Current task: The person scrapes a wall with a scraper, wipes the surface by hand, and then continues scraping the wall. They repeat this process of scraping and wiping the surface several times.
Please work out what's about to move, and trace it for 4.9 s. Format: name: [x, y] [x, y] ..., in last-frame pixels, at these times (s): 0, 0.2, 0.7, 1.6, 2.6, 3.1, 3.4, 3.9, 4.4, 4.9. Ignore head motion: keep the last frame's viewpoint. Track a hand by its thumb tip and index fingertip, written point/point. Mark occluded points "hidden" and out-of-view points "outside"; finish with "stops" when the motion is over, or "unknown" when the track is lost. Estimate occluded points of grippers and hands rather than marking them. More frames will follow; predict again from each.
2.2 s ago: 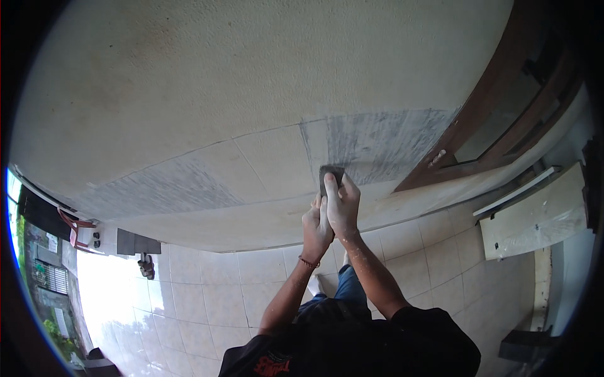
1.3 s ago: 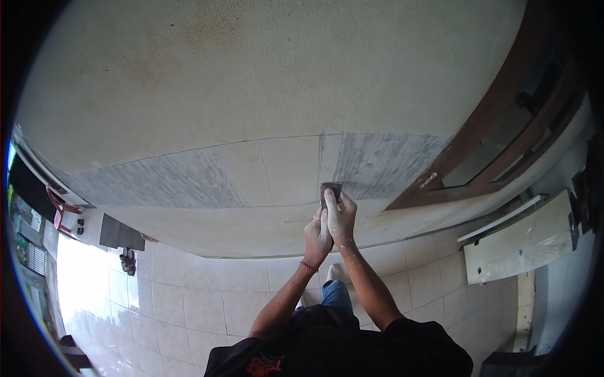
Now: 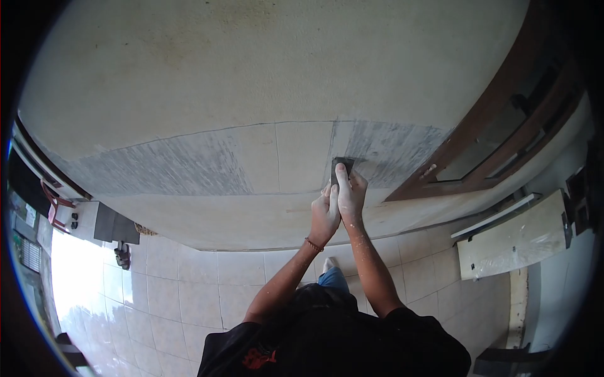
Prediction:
metal paint scraper: [340, 175] [323, 224] [304, 253] [314, 263] [332, 206] [332, 199] [333, 192] [332, 201] [331, 200] [334, 186]
left hand: [333, 191]/[339, 194] [322, 227]/[327, 234] [302, 249]/[303, 267] [314, 262]/[313, 281] [327, 210]/[335, 224] [328, 207]/[334, 219] [330, 202]/[335, 215] [330, 204]/[331, 217] [328, 204]/[331, 216] [331, 195]/[333, 209]
right hand: [339, 170]/[334, 185] [324, 214]/[323, 223] [319, 241]/[311, 246] [316, 262]/[312, 266] [335, 198]/[337, 210] [335, 192]/[337, 205] [337, 187]/[339, 201] [335, 191]/[336, 203] [334, 190]/[336, 204] [337, 179]/[339, 193]

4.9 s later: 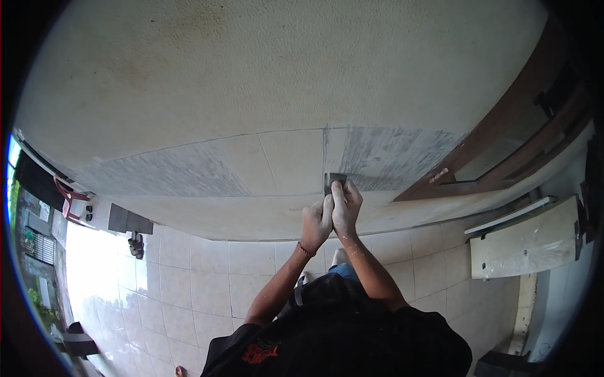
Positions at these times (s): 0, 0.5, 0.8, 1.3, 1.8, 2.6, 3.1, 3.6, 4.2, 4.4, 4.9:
metal paint scraper: [333, 191] [333, 187] [329, 199] [335, 189] [336, 185] [339, 171] [335, 186] [332, 189] [335, 183] [335, 174] [337, 186]
left hand: [330, 201]/[333, 214] [330, 196]/[332, 208] [327, 204]/[330, 219] [332, 198]/[333, 211] [334, 192]/[336, 211] [336, 182]/[338, 199] [334, 191]/[334, 205] [330, 193]/[330, 207] [332, 188]/[335, 212] [333, 181]/[337, 206] [335, 184]/[337, 205]
right hand: [336, 184]/[337, 199] [337, 180]/[337, 194] [332, 189]/[333, 203] [340, 181]/[337, 195] [342, 175]/[341, 193] [343, 162]/[343, 182] [342, 172]/[339, 191] [336, 175]/[335, 193] [339, 170]/[337, 188] [341, 162]/[341, 184] [342, 167]/[342, 187]

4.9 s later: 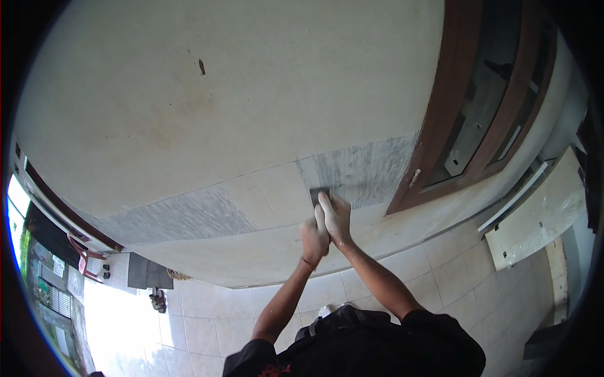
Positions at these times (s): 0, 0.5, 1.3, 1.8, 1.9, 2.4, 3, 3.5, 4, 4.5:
metal paint scraper: [321, 205] [319, 200] [387, 284] [388, 286] [388, 283] [364, 268] [350, 237] [328, 234] stops
left hand: [318, 203]/[326, 221] [315, 199]/[324, 220] [286, 186]/[271, 173] [350, 274]/[338, 262] [351, 255]/[335, 238] [335, 225]/[315, 212] [328, 229]/[318, 216] [323, 225]/[325, 229] stops
right hand: [321, 188]/[325, 204] [318, 184]/[321, 199] [384, 275]/[384, 280] [390, 279]/[388, 283] [390, 276]/[388, 280] [362, 260]/[362, 262] [347, 228]/[349, 232] [329, 219]/[331, 225] stops

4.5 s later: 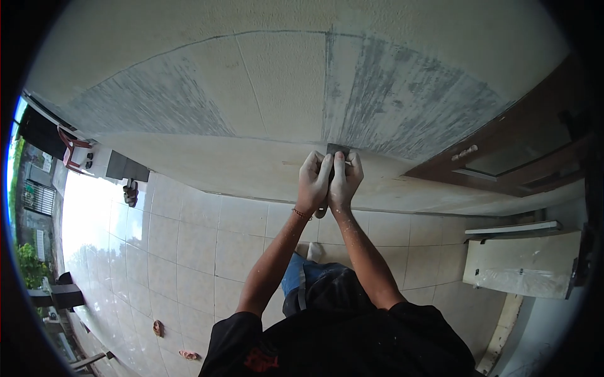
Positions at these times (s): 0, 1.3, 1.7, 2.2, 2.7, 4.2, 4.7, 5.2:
metal paint scraper: [332, 172] [340, 163] [341, 165] [353, 143] [352, 139] [340, 138] [341, 227] [361, 260]
left hand: [329, 154]/[328, 164] [338, 140]/[337, 151] [340, 136]/[340, 148] [353, 110]/[352, 126] [355, 93]/[350, 114] [338, 89]/[338, 111] [313, 172]/[302, 173] [365, 137]/[351, 108]
right hand: [341, 150]/[339, 158] [352, 135]/[346, 143] [353, 132]/[348, 142] [364, 103]/[362, 123] [368, 90]/[365, 114] [356, 83]/[353, 107] [343, 208]/[342, 213] [361, 247]/[359, 254]

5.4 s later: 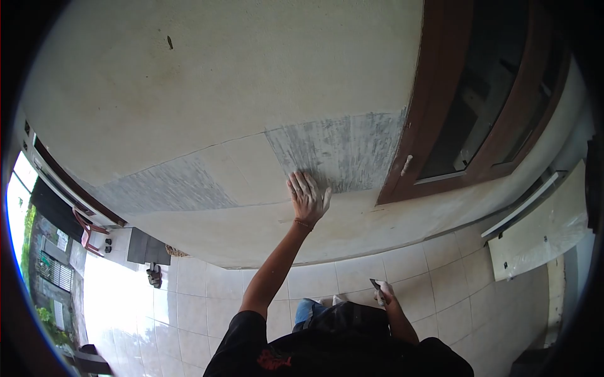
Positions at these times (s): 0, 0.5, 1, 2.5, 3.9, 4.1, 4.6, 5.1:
metal paint scraper: [379, 290] [373, 282] [363, 256] [335, 193] [339, 183] [338, 193] [331, 184] [330, 188]
left hand: [328, 187]/[303, 171] [334, 182]/[320, 160] [341, 213]/[333, 200] [331, 184]/[334, 195] [335, 174]/[336, 185] [333, 179]/[335, 189] [327, 175]/[329, 184] [325, 174]/[329, 184]
right hand: [376, 279]/[375, 287] [371, 271]/[370, 278] [367, 238]/[363, 247] [339, 173]/[341, 188] [344, 163]/[345, 180] [342, 168]/[343, 184] [334, 163]/[337, 180] [334, 164]/[336, 181]

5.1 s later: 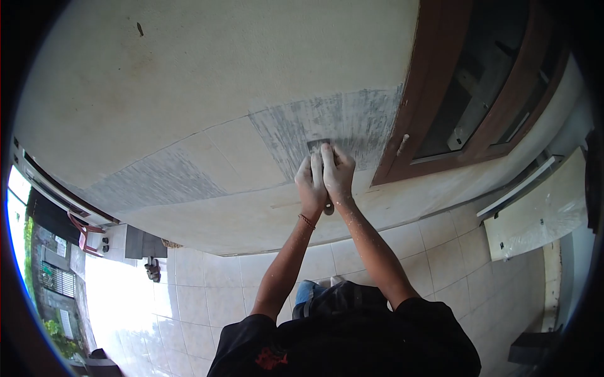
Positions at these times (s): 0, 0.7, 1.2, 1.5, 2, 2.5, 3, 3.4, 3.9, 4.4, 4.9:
metal paint scraper: [323, 171] [315, 156] [326, 206] [388, 276] [388, 294] [389, 276] [356, 270] [288, 261] [237, 240] [210, 232] [201, 232]
left hand: [317, 157]/[322, 167] [311, 143]/[317, 151] [322, 198]/[324, 202] [310, 206]/[303, 209] [346, 190]/[350, 167] [345, 186]/[346, 163] [235, 275]/[230, 277] [180, 240]/[180, 233] [144, 207]/[128, 190] [198, 223]/[201, 230] [197, 225]/[199, 231]
right hand: [326, 146]/[329, 163] [319, 127]/[323, 147] [330, 185]/[333, 194] [388, 268]/[386, 270] [391, 286]/[387, 288] [388, 269]/[383, 270] [353, 257]/[350, 261] [286, 239]/[287, 243] [235, 225]/[246, 216] [207, 231]/[218, 222] [206, 235]/[208, 235]

